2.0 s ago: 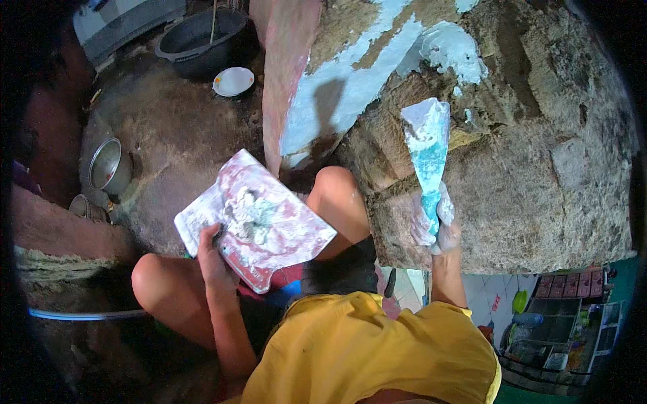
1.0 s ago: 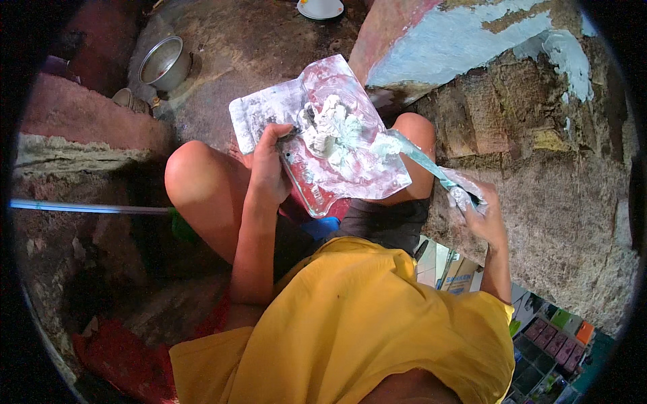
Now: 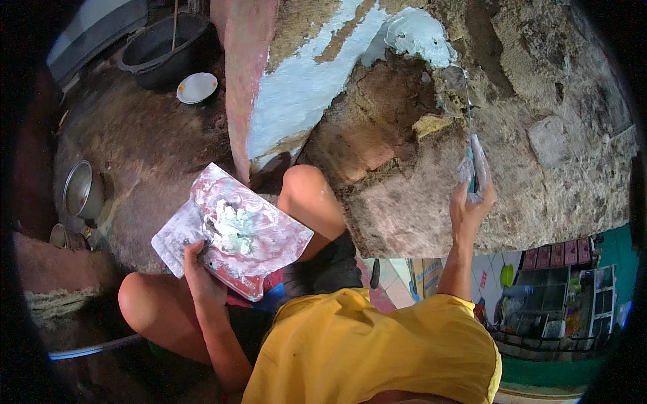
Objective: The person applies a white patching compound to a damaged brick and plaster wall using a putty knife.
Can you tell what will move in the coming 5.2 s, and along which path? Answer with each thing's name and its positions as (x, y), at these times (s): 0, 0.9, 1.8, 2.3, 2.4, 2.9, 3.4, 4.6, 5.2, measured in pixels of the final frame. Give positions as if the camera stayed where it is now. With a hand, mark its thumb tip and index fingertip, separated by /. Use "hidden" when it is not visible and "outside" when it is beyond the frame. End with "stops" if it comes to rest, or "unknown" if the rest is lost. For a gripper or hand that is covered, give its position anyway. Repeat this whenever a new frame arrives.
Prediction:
teal putty knife: (471, 136) (448, 104) (442, 109) (441, 111) (440, 111) (437, 111) (439, 122) (447, 189) (344, 202)
red and white scraper palette with patching compound: (235, 230) (231, 231) (233, 229) (234, 229) (232, 229) (284, 214) (286, 220) (297, 217) (290, 222)
left hand: (197, 242)/(211, 231) (198, 243)/(211, 231) (200, 242)/(212, 231) (201, 243)/(213, 232) (200, 243)/(213, 232) (248, 222)/(260, 207) (254, 227)/(268, 215) (265, 221)/(275, 204) (247, 229)/(257, 210)
right hand: (467, 174)/(476, 153) (456, 152)/(460, 128) (448, 155)/(451, 132) (445, 156)/(449, 136) (442, 156)/(447, 138) (437, 158)/(443, 137) (439, 166)/(445, 142) (447, 222)/(442, 190) (366, 212)/(355, 199)

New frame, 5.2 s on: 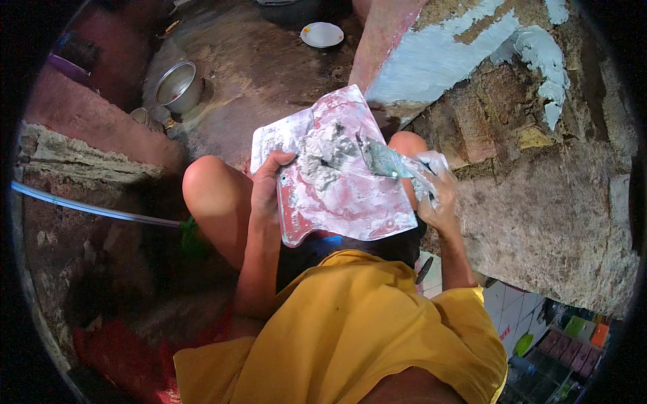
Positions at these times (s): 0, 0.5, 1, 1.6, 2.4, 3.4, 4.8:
teal putty knife: (398, 166) (455, 168) (399, 188) (404, 166) (396, 179) (380, 186) (407, 186)
red and white scraper palette with patching compound: (334, 165) (291, 142) (320, 160) (319, 196) (329, 188) (326, 188) (322, 164)
left hand: (286, 155)/(305, 142) (258, 157)/(275, 144) (296, 175)/(309, 170) (286, 162)/(299, 169) (299, 152)/(311, 157) (298, 159)/(305, 162) (289, 155)/(302, 150)
right hand: (419, 186)/(411, 167) (459, 191)/(458, 171) (418, 208)/(409, 181) (434, 172)/(423, 156) (438, 194)/(411, 178) (418, 189)/(401, 182) (435, 190)/(428, 179)

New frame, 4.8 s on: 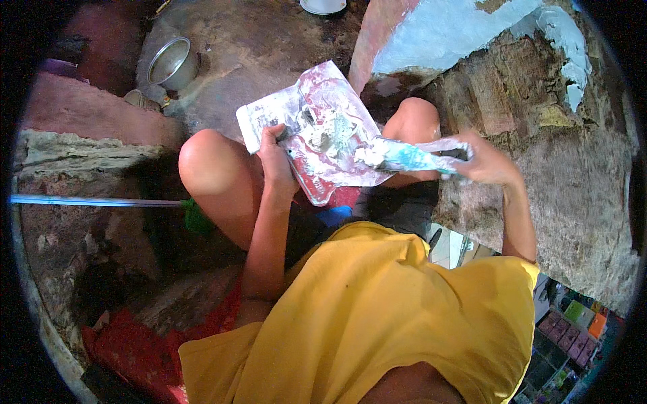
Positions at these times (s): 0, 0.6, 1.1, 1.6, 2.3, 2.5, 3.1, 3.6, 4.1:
teal putty knife: (414, 159) (386, 144) (401, 131) (381, 149) (400, 140) (409, 140) (438, 135) (408, 161) (415, 165)
red and white scraper palette with patching compound: (317, 133) (320, 134) (325, 146) (323, 151) (333, 142) (331, 140) (309, 124) (320, 146) (304, 122)
left hand: (279, 124)/(295, 119) (285, 128)/(300, 126) (288, 127)/(301, 124) (292, 128)/(307, 131) (286, 127)/(297, 114) (287, 125)/(295, 111) (245, 118)/(265, 101) (275, 122)/(290, 111) (268, 129)/(283, 110)
right hand: (447, 164)/(438, 151) (413, 154)/(399, 140) (434, 151)/(418, 128) (420, 170)/(395, 153) (428, 156)/(414, 143) (437, 163)/(423, 147) (451, 152)/(446, 137) (425, 166)/(415, 155) (441, 187)/(431, 162)

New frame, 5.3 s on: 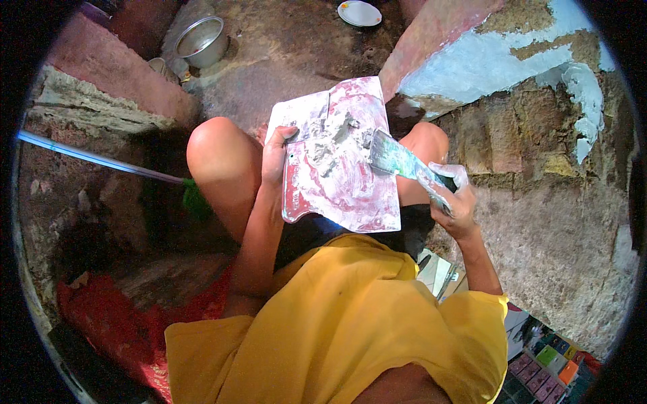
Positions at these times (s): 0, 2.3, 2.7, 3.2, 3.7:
teal putty knife: (409, 167) (449, 175) (409, 187) (410, 162) (411, 168)
red and white scraper palette with patching compound: (336, 155) (321, 126) (320, 128) (338, 149) (330, 151)
left hand: (294, 127)/(304, 117) (265, 113)/(286, 100) (284, 121)/(301, 114) (304, 131)/(314, 125) (299, 130)/(307, 129)
right hand: (435, 201)/(423, 177) (448, 191)/(450, 174) (428, 209)/(421, 189) (426, 186)/(422, 167) (440, 193)/(429, 175)

